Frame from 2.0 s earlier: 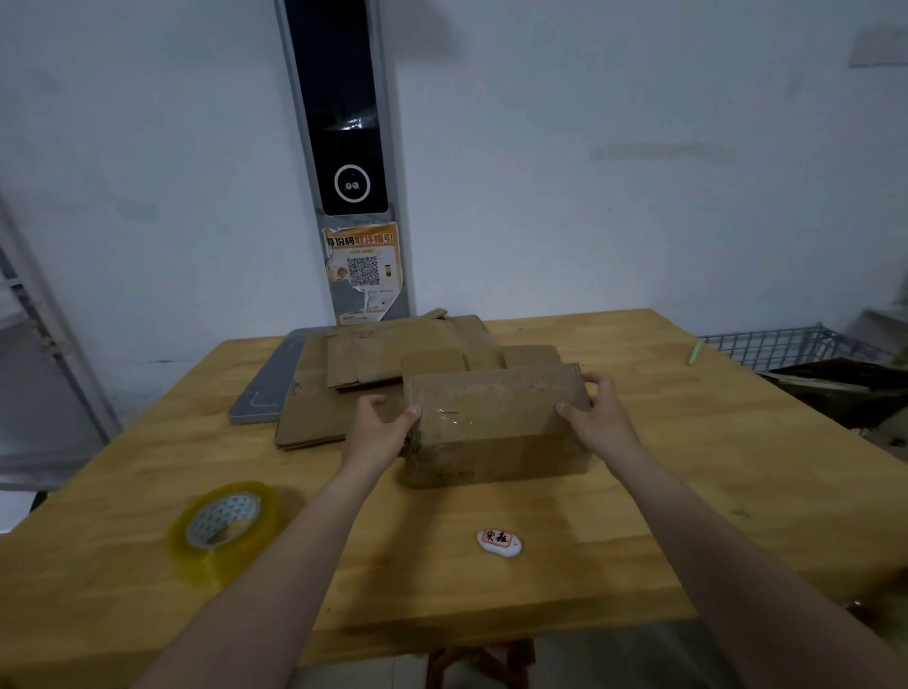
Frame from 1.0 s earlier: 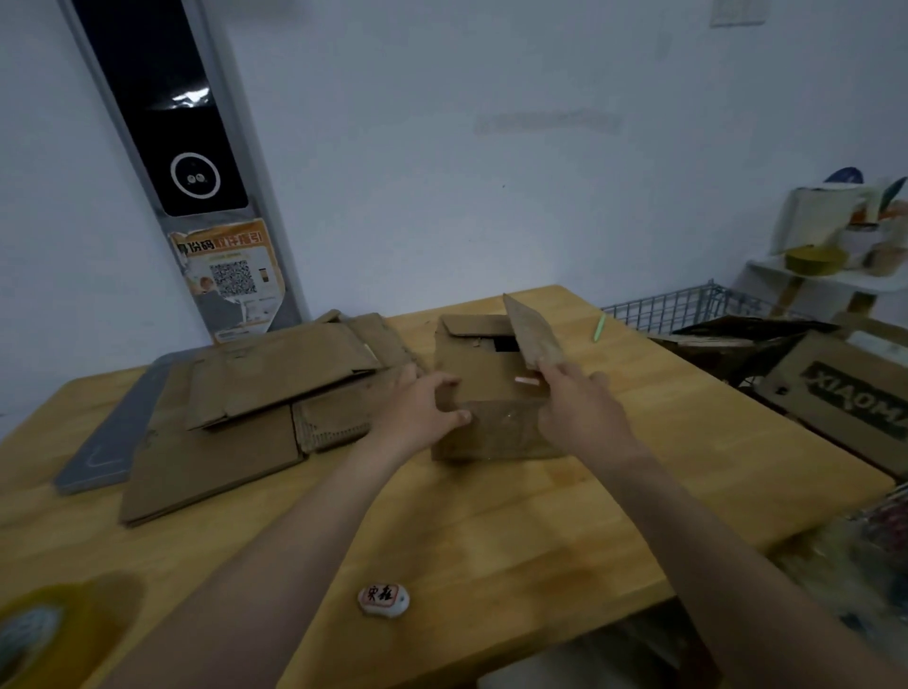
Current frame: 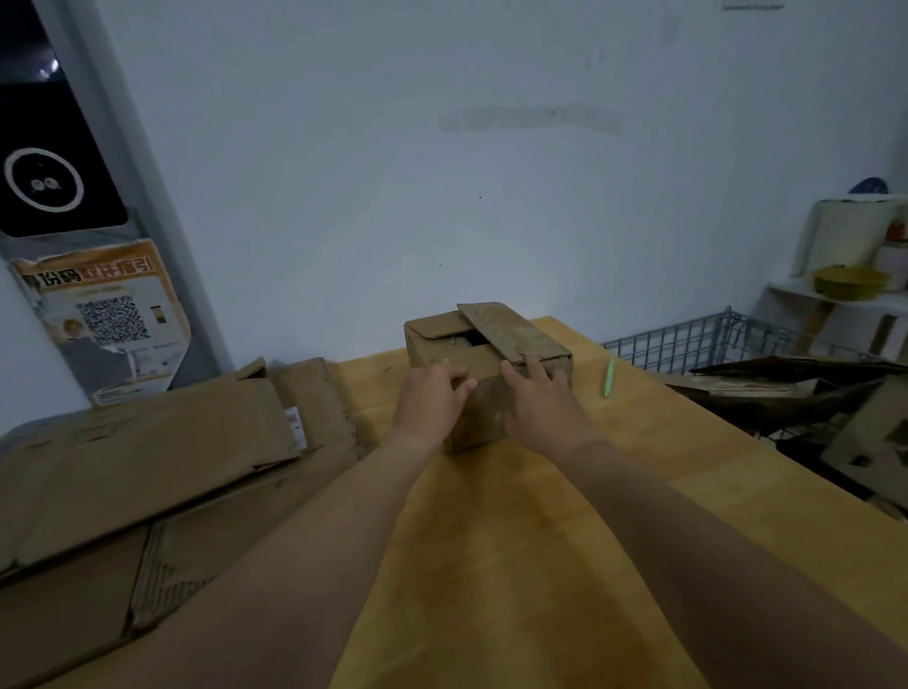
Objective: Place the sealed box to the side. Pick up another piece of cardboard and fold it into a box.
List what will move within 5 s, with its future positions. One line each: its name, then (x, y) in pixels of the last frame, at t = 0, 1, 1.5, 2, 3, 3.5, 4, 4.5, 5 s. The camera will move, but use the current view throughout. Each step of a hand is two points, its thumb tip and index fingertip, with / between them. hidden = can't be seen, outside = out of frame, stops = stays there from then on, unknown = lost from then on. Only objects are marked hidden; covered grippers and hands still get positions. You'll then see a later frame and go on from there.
narrow brown cardboard carton: (142, 462) (142, 462) (142, 462) (142, 462) (135, 461) (150, 466) outside outside outside
small white oval box cutter: outside outside outside (588, 639) hidden hidden hidden hidden (654, 610)
left hand: (474, 381)/(464, 366) (113, 639)/(114, 537) outside outside/(212, 682) outside outside outside outside unknown
right hand: (504, 412)/(506, 358) (262, 596)/(284, 506) outside (614, 677)/(574, 626) (202, 499)/(210, 456) (200, 534)/(191, 503) outside outside unknown

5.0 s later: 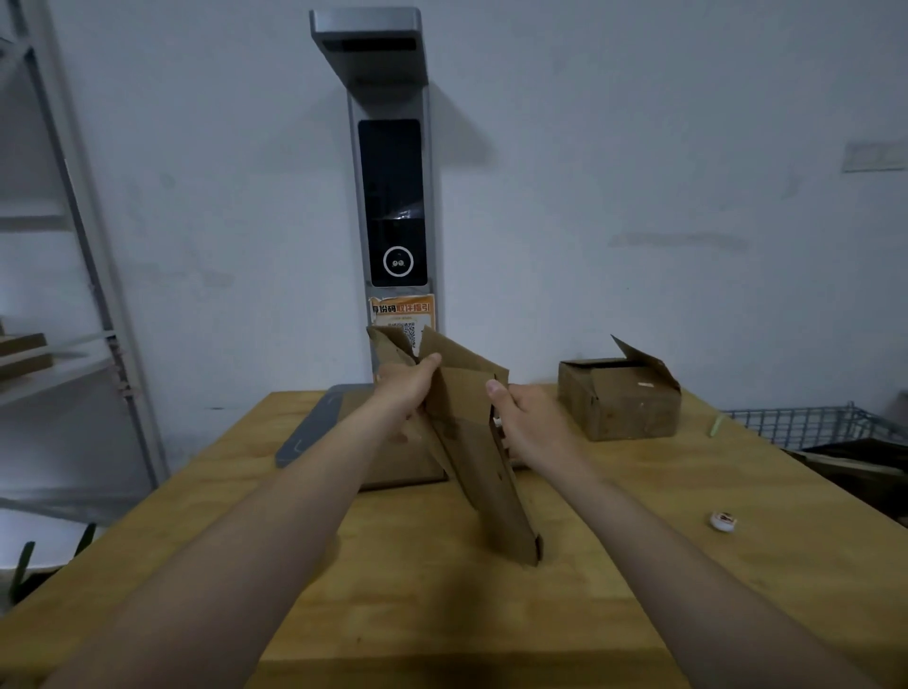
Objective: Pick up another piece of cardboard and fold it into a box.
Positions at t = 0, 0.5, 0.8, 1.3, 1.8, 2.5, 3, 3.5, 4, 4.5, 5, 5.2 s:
narrow brown cardboard carton: (468, 433) (488, 460) (483, 455) (493, 463) (501, 459) (524, 431) (527, 434) (531, 434) (531, 428) (529, 433) (536, 484) (532, 480)
left hand: (436, 353)/(409, 373) (404, 373)/(415, 357) (389, 406)/(409, 387) (459, 411)/(419, 401) (473, 428)/(434, 406) (523, 415)/(529, 413) (477, 378)/(446, 333) (478, 380)/(464, 354) (460, 402)/(462, 375) (442, 423)/(447, 407) (432, 467)/(445, 456) (453, 515)/(445, 457)
right hand: (491, 376)/(504, 428) (551, 382)/(561, 336) (554, 407)/(546, 378) (516, 414)/(562, 393) (528, 435)/(543, 435) (542, 415)/(580, 411) (547, 414)/(590, 406) (554, 418)/(594, 405) (588, 420)/(605, 396) (592, 463)/(599, 427) (621, 499)/(615, 470) (613, 522)/(617, 470)

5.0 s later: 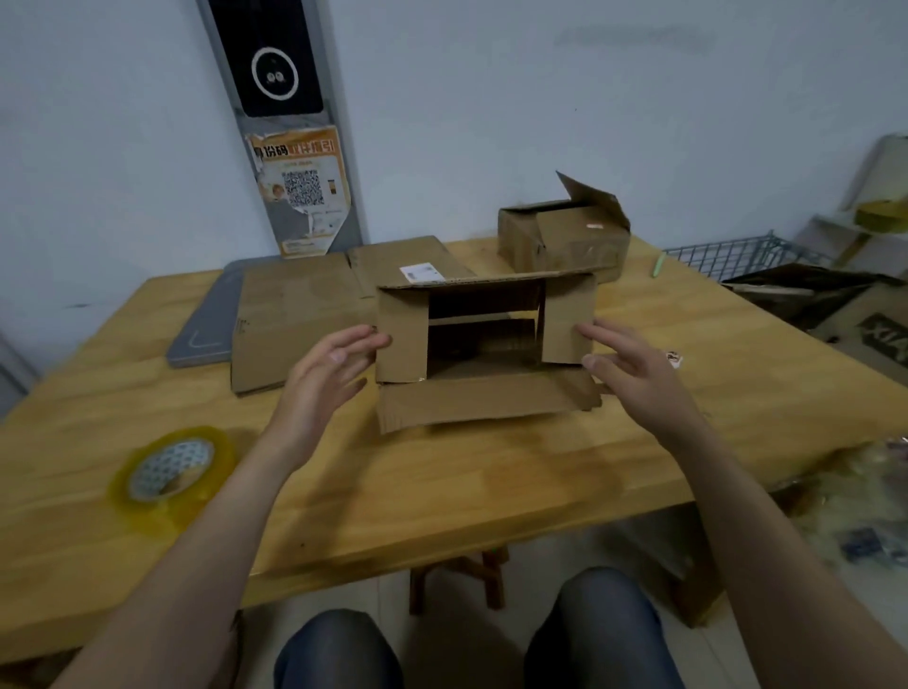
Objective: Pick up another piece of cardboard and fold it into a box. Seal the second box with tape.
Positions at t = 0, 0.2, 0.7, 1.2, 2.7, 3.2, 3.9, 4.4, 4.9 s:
narrow brown cardboard carton: (487, 351) (482, 348) (483, 331) (486, 336) (441, 376) stops
yellow packing tape roll: (175, 479) (175, 479) (175, 479) (175, 479) (175, 479) (175, 479) (175, 479) (186, 432) (379, 180)
left hand: (357, 351)/(373, 334) (391, 407)/(374, 335) (399, 425)/(362, 302) (393, 381)/(342, 305) (342, 294)/(333, 284) (359, 299)/(364, 293) (263, 369)/(233, 324) (221, 413)/(192, 369) (382, 172)/(337, 129)
right hand: (584, 357)/(577, 325) (579, 384)/(580, 324) (573, 414)/(583, 308) (577, 368)/(618, 290) (528, 286)/(506, 291) (531, 281)/(510, 279) (412, 295)/(413, 298) (407, 296)/(419, 277) (402, 318)/(444, 203)

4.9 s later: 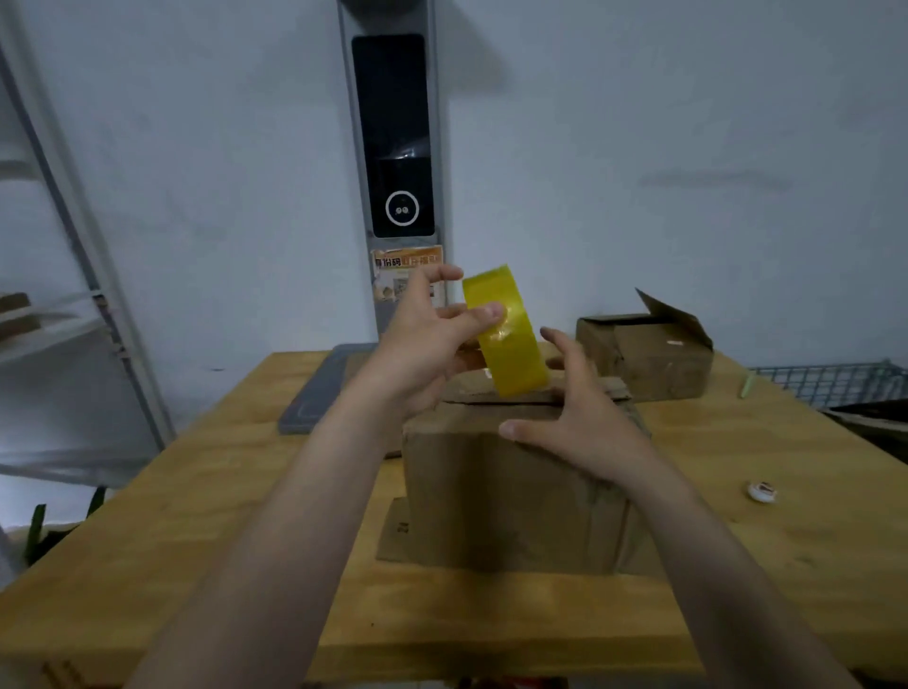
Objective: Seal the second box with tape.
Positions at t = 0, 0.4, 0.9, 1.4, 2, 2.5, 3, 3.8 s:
yellow packing tape roll: (505, 331) (523, 356) (497, 346) (492, 352) (494, 350) (494, 353) (498, 349) (492, 342)
left hand: (496, 310)/(466, 278) (458, 337)/(468, 346) (427, 338)/(453, 359) (441, 341)/(455, 372) (442, 350)/(455, 368) (435, 358)/(446, 384) (423, 345)/(420, 362) (433, 342)/(438, 363)
right hand: (497, 422)/(538, 330) (515, 393)/(534, 356) (487, 327)/(493, 290) (517, 362)/(534, 306) (523, 352)/(526, 299) (517, 360)/(531, 311) (522, 357)/(528, 319) (519, 344)/(526, 285)

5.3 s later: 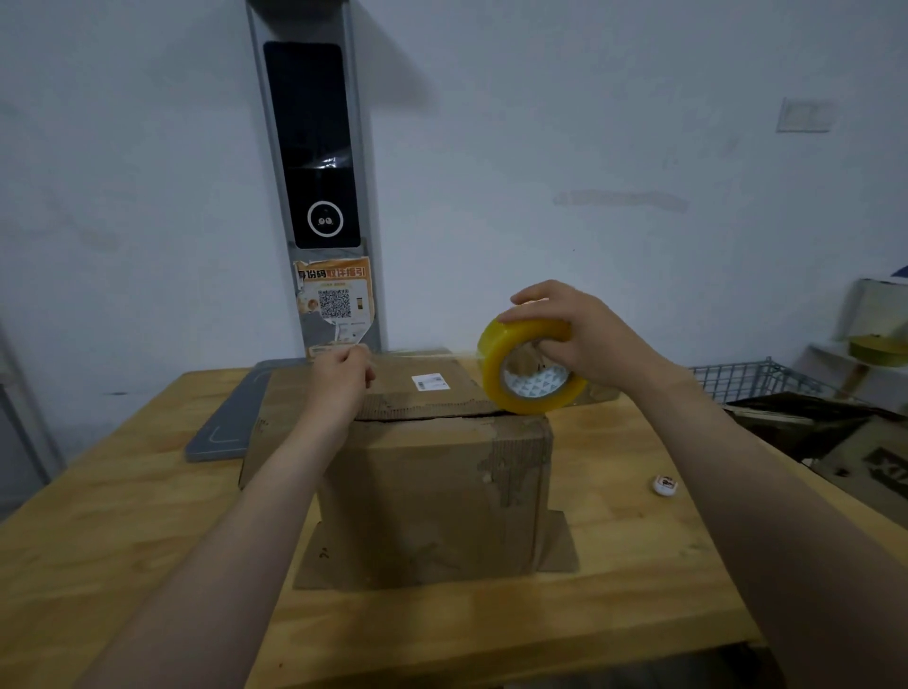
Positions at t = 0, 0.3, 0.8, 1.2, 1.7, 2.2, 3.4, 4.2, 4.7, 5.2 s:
narrow brown cardboard carton: (437, 487) (437, 487) (437, 487) (437, 487) (437, 487) (437, 487) (437, 487) (437, 487) (422, 498) (434, 489)
yellow packing tape roll: (533, 364) (522, 356) (528, 367) (511, 373) (493, 376) (490, 378) (479, 379) (471, 382) (472, 380) (482, 377)
left hand: (359, 345)/(376, 373) (347, 345)/(364, 373) (352, 339)/(368, 368) (292, 357)/(299, 383) (304, 409)/(317, 439) (288, 395)/(291, 424) (324, 443)/(344, 464) (327, 442)/(312, 472) (330, 408)/(348, 407) (386, 449)/(363, 389)
right hand: (541, 342)/(503, 318) (548, 338)/(513, 301) (551, 345)/(510, 319) (514, 341)/(469, 332) (490, 349)/(446, 338) (486, 349)/(443, 340) (470, 353)/(424, 353) (476, 358)/(426, 359) (473, 360)/(426, 362) (477, 348)/(428, 352)

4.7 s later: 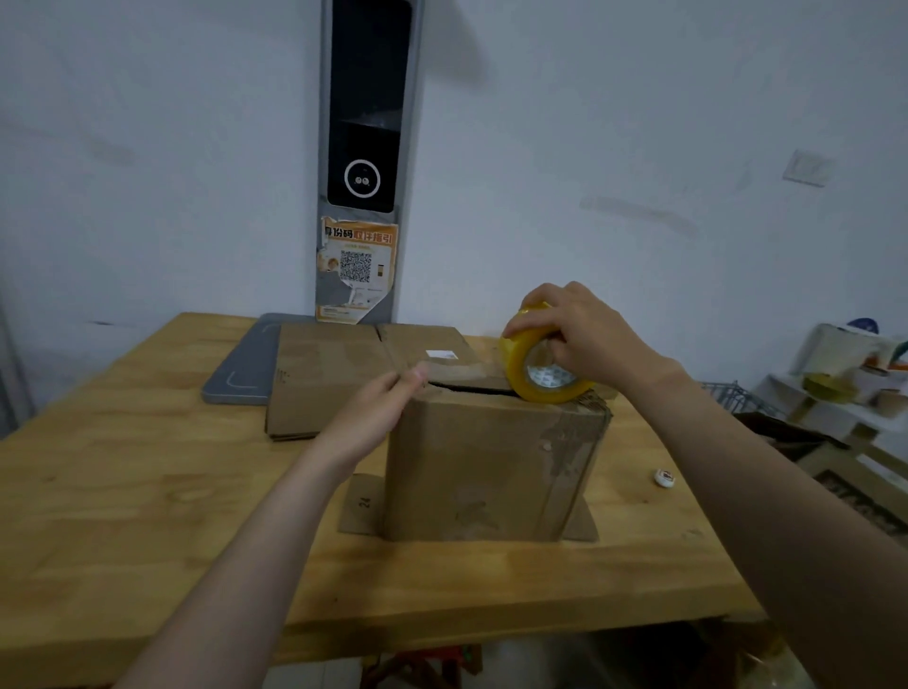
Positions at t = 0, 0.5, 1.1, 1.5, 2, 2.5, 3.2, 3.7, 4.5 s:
narrow brown cardboard carton: (490, 457) (496, 452) (500, 455) (488, 457) (435, 458) (434, 460) (437, 459) (442, 457) (426, 461)
yellow packing tape roll: (550, 355) (559, 354) (558, 352) (550, 348) (490, 345) (553, 349) (606, 413) (594, 430) (574, 434)
left hand: (424, 361)/(422, 365) (466, 408)/(436, 350) (505, 408)/(465, 363) (482, 398)/(436, 356) (422, 381)/(366, 345) (419, 383)/(370, 350) (413, 385)/(372, 348) (429, 381)/(376, 345) (491, 406)/(452, 383)
right hand: (552, 337)/(508, 333) (555, 327)/(512, 324) (561, 332)/(529, 300) (563, 354)/(571, 295) (504, 350)/(518, 287) (565, 337)/(533, 290) (605, 397)/(567, 373) (583, 416)/(553, 383) (565, 418)/(536, 385)

